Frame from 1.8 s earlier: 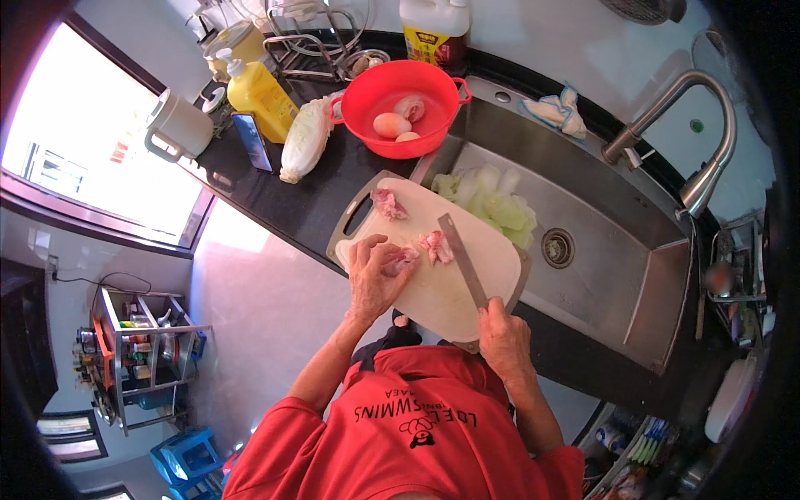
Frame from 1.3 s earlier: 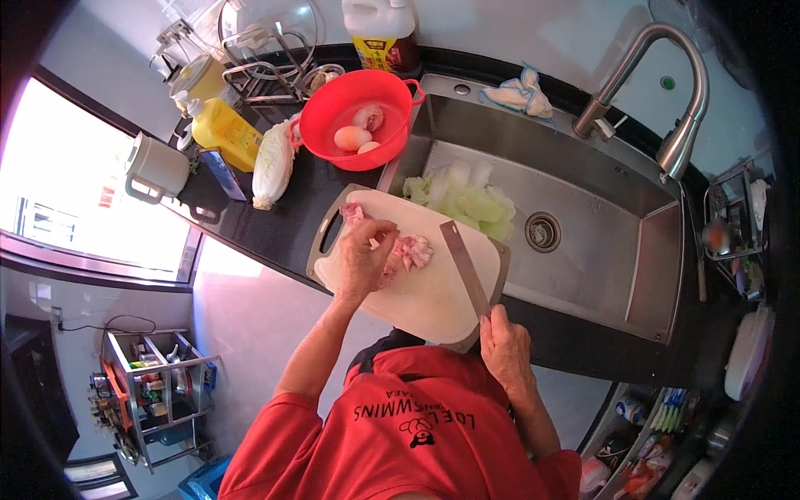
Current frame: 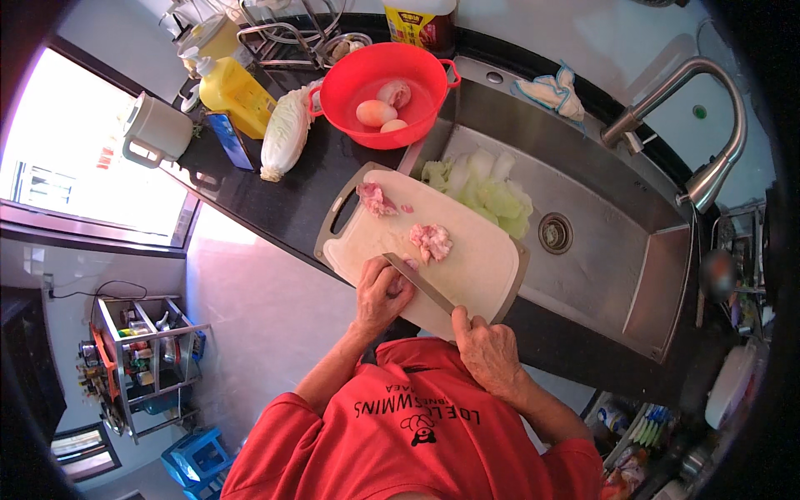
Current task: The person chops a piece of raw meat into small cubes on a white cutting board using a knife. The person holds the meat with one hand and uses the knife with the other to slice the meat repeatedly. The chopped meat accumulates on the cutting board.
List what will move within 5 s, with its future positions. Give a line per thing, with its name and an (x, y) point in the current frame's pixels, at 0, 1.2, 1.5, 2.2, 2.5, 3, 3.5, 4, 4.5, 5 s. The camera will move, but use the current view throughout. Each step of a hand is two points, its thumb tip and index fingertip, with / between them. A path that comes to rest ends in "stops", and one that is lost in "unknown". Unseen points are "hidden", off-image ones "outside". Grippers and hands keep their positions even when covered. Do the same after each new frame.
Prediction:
steel cleaver with dark handle: (426, 289) (408, 258) (444, 259) (422, 277) (403, 263) (406, 262) (422, 266) (428, 273) (423, 282) (405, 260)
right hand: (466, 326)/(469, 322) (452, 291)/(453, 285) (477, 299)/(481, 292) (468, 313)/(467, 305) (444, 297)/(446, 290) (446, 300)/(449, 293) (459, 294)/(463, 287) (471, 312)/(475, 306) (464, 318)/(465, 312) (445, 296)/(446, 291)

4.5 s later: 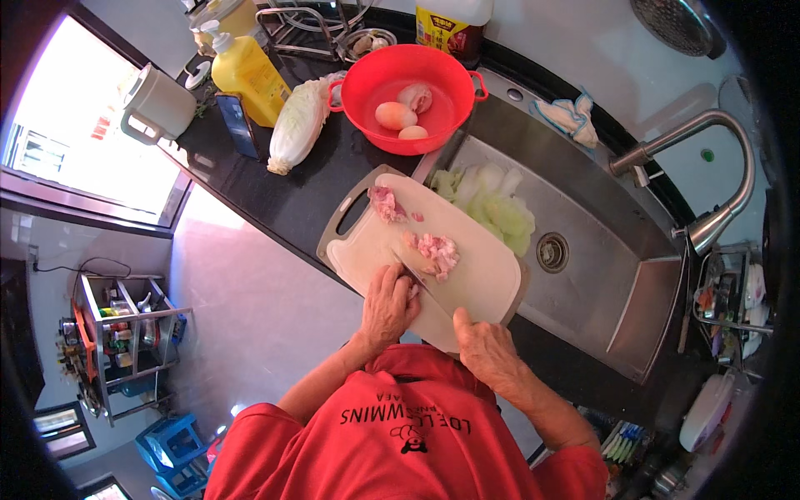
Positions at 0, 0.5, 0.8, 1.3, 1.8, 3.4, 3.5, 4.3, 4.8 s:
steel cleaver with dark handle: (428, 292) (410, 267) (382, 238) (395, 257) (441, 246) (409, 276) (402, 269) (381, 237) (394, 253)
piece of raw meat: (410, 287) (414, 283) (412, 282) (409, 281) (400, 279) (405, 284) (405, 283) (393, 269) (401, 275)
left hand: (414, 293)/(410, 279) (417, 293)/(413, 275) (418, 291)/(413, 273) (410, 284)/(406, 270) (411, 284)/(403, 269) (400, 288)/(401, 276) (400, 288)/(401, 275) (398, 282)/(398, 270) (401, 279)/(397, 270)
right hand: (465, 331)/(467, 326) (447, 307)/(449, 302) (420, 276)/(420, 267) (433, 297)/(437, 293) (458, 287)/(468, 282) (438, 321)/(442, 319) (433, 313)/(436, 310) (418, 283)/(420, 280) (426, 295)/(429, 288)

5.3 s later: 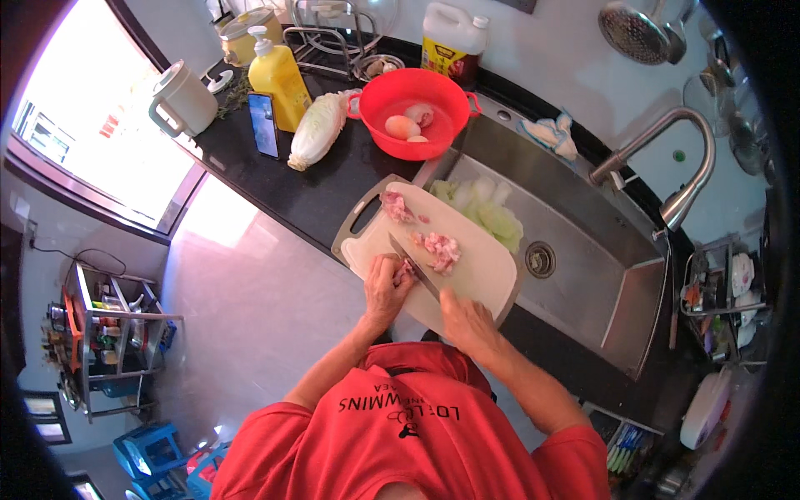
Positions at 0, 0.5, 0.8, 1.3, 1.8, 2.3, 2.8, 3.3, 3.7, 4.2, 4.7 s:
steel cleaver with dark handle: (419, 274) (416, 273) (437, 287) (453, 277) (435, 282) (442, 279) (425, 282) (422, 276) (391, 238) (410, 261) (416, 263)
piece of raw meat: (404, 270) (402, 271) (391, 266) (413, 264) (411, 267) (413, 269) (413, 273) (414, 274) (414, 279) stops
left hand: (404, 270)/(399, 264) (402, 274)/(396, 269) (395, 267)/(386, 266) (419, 275)/(419, 267) (415, 282)/(416, 271) (409, 289)/(412, 276) (416, 286)/(417, 275) stops
right hand: (448, 307)/(450, 299) (443, 308)/(446, 304) (461, 317)/(468, 310) (470, 311)/(481, 306) (461, 323)/(469, 319) (465, 322)/(469, 319) (456, 322)/(459, 323) (452, 316)/(455, 316) (424, 280)/(428, 278) (438, 298)/(442, 296) (445, 303)/(449, 303)

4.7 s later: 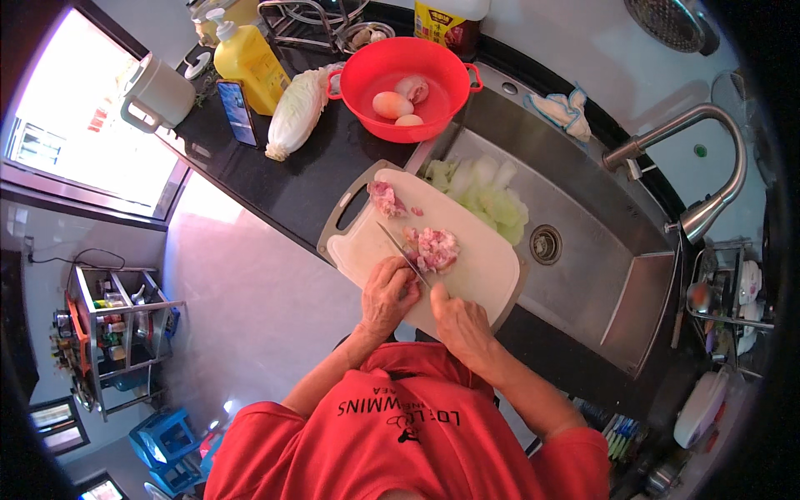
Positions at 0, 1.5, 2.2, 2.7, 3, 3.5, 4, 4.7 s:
steel cleaver with dark handle: (409, 261) (423, 290) (395, 257) (406, 267) (376, 229) (442, 272) (423, 281) (416, 288)
piece of raw meat: (408, 280) (401, 267) stops
left hand: (413, 285)/(410, 275) (400, 278)/(401, 269) (400, 283)/(401, 271) (400, 279)/(400, 268) (401, 276)/(401, 266) (399, 272)/(398, 264) (395, 279)/(396, 266) (397, 282)/(399, 274)
right hand: (440, 305)/(444, 305) (457, 329)/(461, 328) (428, 300)/(432, 298) (437, 305)/(440, 302) (406, 269)/(410, 263) (463, 311)/(470, 306) (448, 324)/(455, 319) (444, 332)/(448, 331)

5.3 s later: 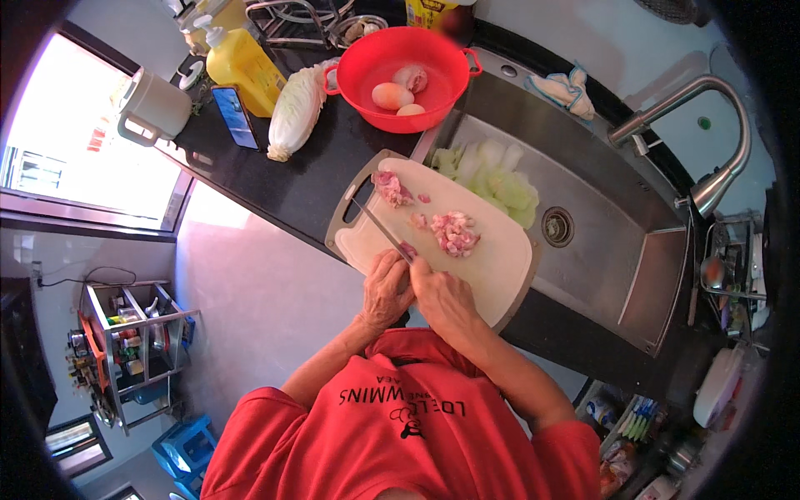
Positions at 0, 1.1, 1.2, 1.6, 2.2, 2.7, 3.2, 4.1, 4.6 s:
steel cleaver with dark handle: (388, 235) (492, 244) (503, 238) (516, 251) (512, 260) (511, 258) (505, 268) (444, 246) (448, 248)
piece of raw meat: (391, 189) (391, 189) (391, 189) (391, 189) (391, 189) (395, 192) (399, 195) (410, 251) (409, 254)
pile of chopped meat: (454, 234) (448, 232) (452, 233) (452, 233) (471, 236) stops
left hand: (413, 276)/(412, 260) (440, 251)/(438, 234) (444, 259)/(436, 232) (462, 271)/(466, 256) (467, 254)/(459, 214) (416, 202)/(422, 197) (402, 198)/(407, 166) (402, 250)/(396, 242) (420, 259)/(415, 242)
right hand: (424, 280)/(426, 276) (496, 269)/(491, 262) (505, 265)/(499, 258) (518, 283)/(511, 282) (512, 290)/(508, 288) (510, 294)/(507, 294) (501, 304)/(507, 307) (465, 298)/(474, 296) (470, 301)/(476, 297)

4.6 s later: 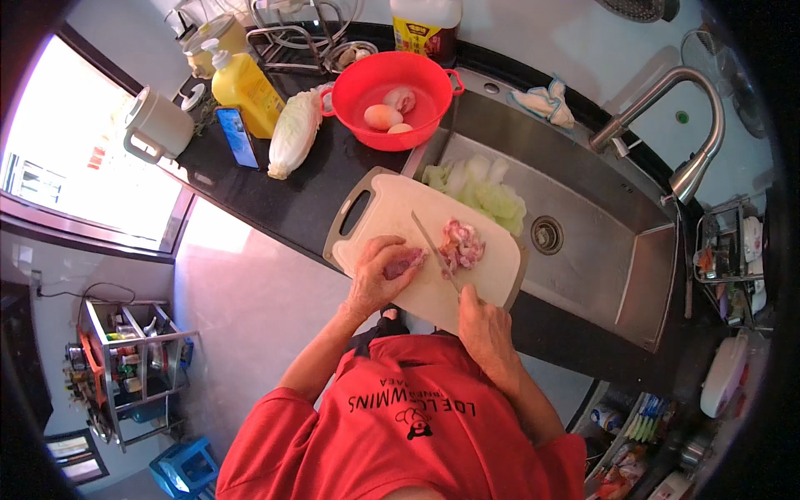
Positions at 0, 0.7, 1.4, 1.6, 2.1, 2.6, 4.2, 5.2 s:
steel cleaver with dark handle: (439, 256) (408, 254) (452, 260) (422, 271) (412, 261) (412, 251) (379, 216) (428, 258)
left hand: (413, 267)/(408, 251) (414, 278)/(415, 263) (408, 277)/(411, 268) (408, 276)/(410, 267) (409, 276)/(410, 269) (394, 263)/(395, 258) (410, 268)/(409, 256) (410, 271)/(413, 262)
right hand: (463, 306)/(468, 302) (437, 294)/(441, 292) (468, 303)/(473, 301) (461, 306)/(467, 303) (451, 300)/(451, 295) (445, 292)/(448, 285) (414, 255)/(415, 248) (459, 294)/(465, 290)

